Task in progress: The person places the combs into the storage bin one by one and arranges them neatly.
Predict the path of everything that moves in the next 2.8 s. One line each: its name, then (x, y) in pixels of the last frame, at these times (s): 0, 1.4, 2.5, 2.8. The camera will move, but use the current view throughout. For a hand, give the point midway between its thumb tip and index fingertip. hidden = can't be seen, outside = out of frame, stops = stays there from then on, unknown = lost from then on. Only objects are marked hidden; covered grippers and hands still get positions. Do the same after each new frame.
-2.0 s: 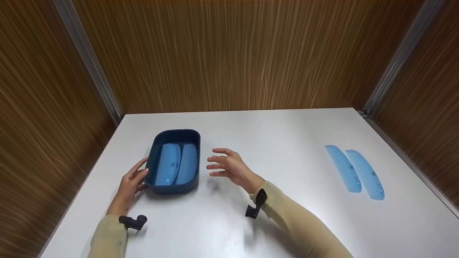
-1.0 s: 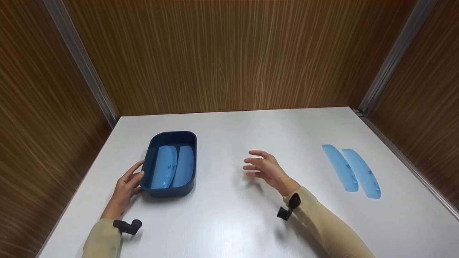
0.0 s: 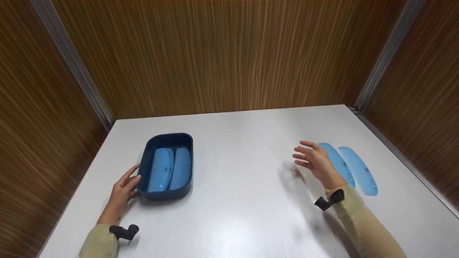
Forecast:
right hand: (303, 143) (345, 151) (336, 161) (335, 161)

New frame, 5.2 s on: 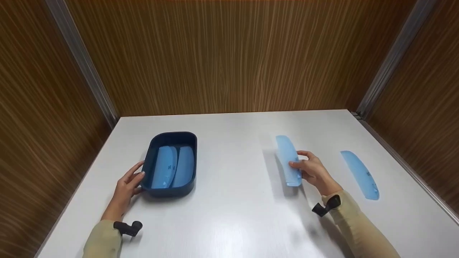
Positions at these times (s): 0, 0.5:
light blue plastic comb: (289, 161) (272, 159)
right hand: (296, 156) (279, 156)

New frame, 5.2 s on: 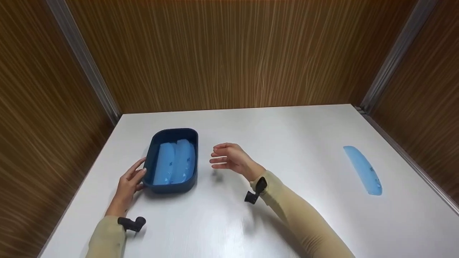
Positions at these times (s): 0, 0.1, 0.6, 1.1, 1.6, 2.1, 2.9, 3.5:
right hand: (218, 148) (220, 148) (232, 152) (248, 154) (265, 153) (280, 155) (306, 154) (337, 153)

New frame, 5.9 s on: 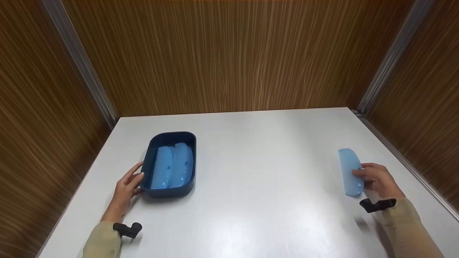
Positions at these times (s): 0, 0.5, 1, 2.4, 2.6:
light blue plastic comb: (351, 172) (340, 169) (327, 165) (281, 160) (273, 161)
right hand: (359, 167) (350, 164) (335, 161) (289, 156) (281, 157)

